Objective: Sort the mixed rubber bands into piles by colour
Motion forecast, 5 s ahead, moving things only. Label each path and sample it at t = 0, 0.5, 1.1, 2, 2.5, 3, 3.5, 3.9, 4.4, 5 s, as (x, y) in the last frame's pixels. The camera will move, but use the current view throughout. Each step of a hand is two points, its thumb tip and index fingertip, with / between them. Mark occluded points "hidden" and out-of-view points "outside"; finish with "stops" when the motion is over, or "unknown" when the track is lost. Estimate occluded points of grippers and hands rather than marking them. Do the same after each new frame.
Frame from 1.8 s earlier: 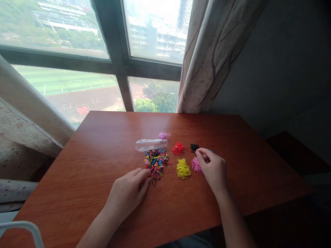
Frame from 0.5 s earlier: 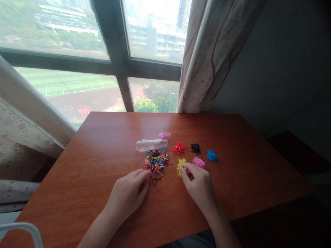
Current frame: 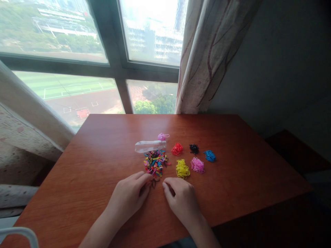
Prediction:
red rubber band: hidden (152, 175) (151, 170) (177, 146) hidden hidden hidden hidden hidden hidden
black rubber band: (154, 184) (154, 184) (154, 184) (154, 184) (154, 184) (154, 184) (154, 184) (154, 182) (158, 182) (197, 149)
left hand: (148, 183)/(152, 184) (148, 181)/(152, 180) (149, 172)/(151, 171) (174, 149)/(174, 152) (159, 156)/(160, 155) (143, 175)/(146, 173) (146, 176)/(148, 176) stops
right hand: (167, 183)/(163, 187) (167, 183)/(163, 187) (167, 184)/(163, 187) (167, 184)/(163, 188) (167, 185)/(163, 188) (164, 179)/(160, 178) (163, 180)/(159, 180) (159, 189)/(157, 190) (162, 184)/(159, 188) (201, 149)/(199, 150)

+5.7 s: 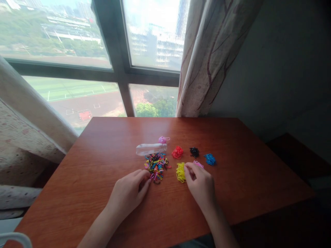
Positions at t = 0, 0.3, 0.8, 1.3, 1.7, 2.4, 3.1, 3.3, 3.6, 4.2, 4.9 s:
red rubber band: hidden hidden hidden (147, 173) (148, 175) (148, 178) (176, 149) (178, 149) hidden hidden hidden
left hand: (149, 180)/(149, 181) (149, 180)/(150, 182) (150, 182)/(152, 182) (144, 176)/(146, 175) (145, 178)/(148, 177) (145, 180)/(145, 183) (173, 152)/(172, 155) (175, 151)/(175, 153) (171, 153)/(170, 154) (147, 178)/(151, 178) (146, 181)/(149, 182)
right hand: (187, 167)/(184, 168) (168, 184)/(164, 187) (166, 188)/(162, 189) (167, 188)/(162, 189) (167, 187)/(162, 189) (167, 187)/(163, 190) (167, 187)/(163, 190) (166, 188)/(162, 189) (166, 188)/(163, 189) (166, 186)/(161, 186) (158, 183)/(157, 182)

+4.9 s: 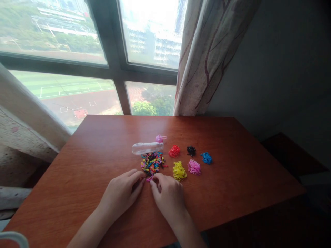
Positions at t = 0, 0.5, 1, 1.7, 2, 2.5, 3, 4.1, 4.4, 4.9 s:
pink rubber band: (149, 179) (150, 180) (156, 180) (199, 172) hidden hidden hidden hidden hidden hidden
left hand: (142, 181)/(145, 181) (143, 181)/(146, 182) (144, 181)/(146, 182) (143, 180)/(146, 181) (143, 181)/(146, 181) (144, 180)/(146, 182) (142, 178)/(144, 178) (146, 182)/(149, 183) (146, 184)/(152, 182) (147, 182)/(152, 183)
right hand: (154, 182)/(153, 181) (155, 180)/(154, 182) (161, 180)/(159, 185) (203, 172)/(201, 173) (203, 173)/(201, 174) (162, 184)/(158, 186) stops

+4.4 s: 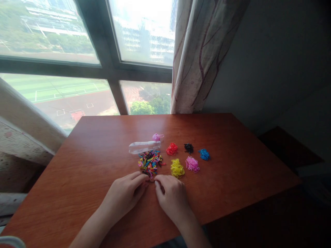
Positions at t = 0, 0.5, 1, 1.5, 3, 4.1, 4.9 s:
black rubber band: (152, 180) (151, 179) (175, 156) (190, 147) hidden hidden hidden
left hand: (144, 183)/(150, 181) (145, 181)/(150, 181) (172, 157)/(172, 160) (188, 148)/(188, 142) (141, 167)/(144, 163) (139, 176)/(143, 172) (139, 178)/(143, 175)
right hand: (159, 183)/(154, 184) (160, 183)/(155, 183) (160, 183)/(157, 186) (160, 183)/(155, 184) (159, 174)/(163, 159) (160, 181)/(155, 169) (156, 177)/(151, 175)

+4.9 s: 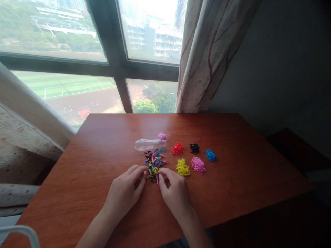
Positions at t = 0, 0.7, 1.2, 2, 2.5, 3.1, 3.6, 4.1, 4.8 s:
pink rubber band: (157, 179) (156, 180) (160, 178) (204, 170) hidden hidden hidden hidden hidden
black rubber band: hidden hidden hidden hidden hidden (151, 179) (156, 174) (198, 149) hidden
left hand: (144, 176)/(148, 173) (142, 178)/(147, 174) (146, 183)/(150, 180) (147, 182)/(150, 179) (147, 182)/(150, 180) (147, 182)/(149, 181) (154, 175)/(156, 175) (195, 149)/(195, 150) (180, 151)/(181, 151)
right hand: (162, 176)/(156, 174) (161, 183)/(159, 187) (164, 182)/(161, 184) (207, 170)/(206, 172) (181, 179)/(179, 183) (164, 187)/(162, 192) stops

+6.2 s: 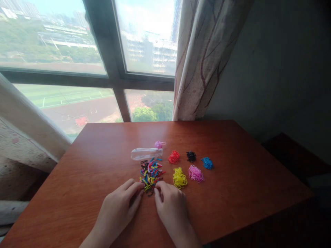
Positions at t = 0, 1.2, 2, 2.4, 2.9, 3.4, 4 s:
red rubber band: (156, 184) (174, 159) hidden hidden hidden hidden hidden
yellow rubber band: hidden hidden hidden hidden (148, 189) (148, 188) (180, 171)
left hand: (141, 192)/(144, 191) (142, 192)/(144, 190) (142, 193)/(144, 192) (142, 193)/(145, 192) (142, 193)/(147, 192) (142, 192)/(145, 192) (174, 174)/(174, 178)
right hand: (160, 190)/(156, 192) (176, 161)/(176, 163) (162, 194)/(158, 198) (162, 195)/(158, 199) (162, 195)/(158, 198) (162, 195)/(157, 197) (164, 199)/(161, 203)

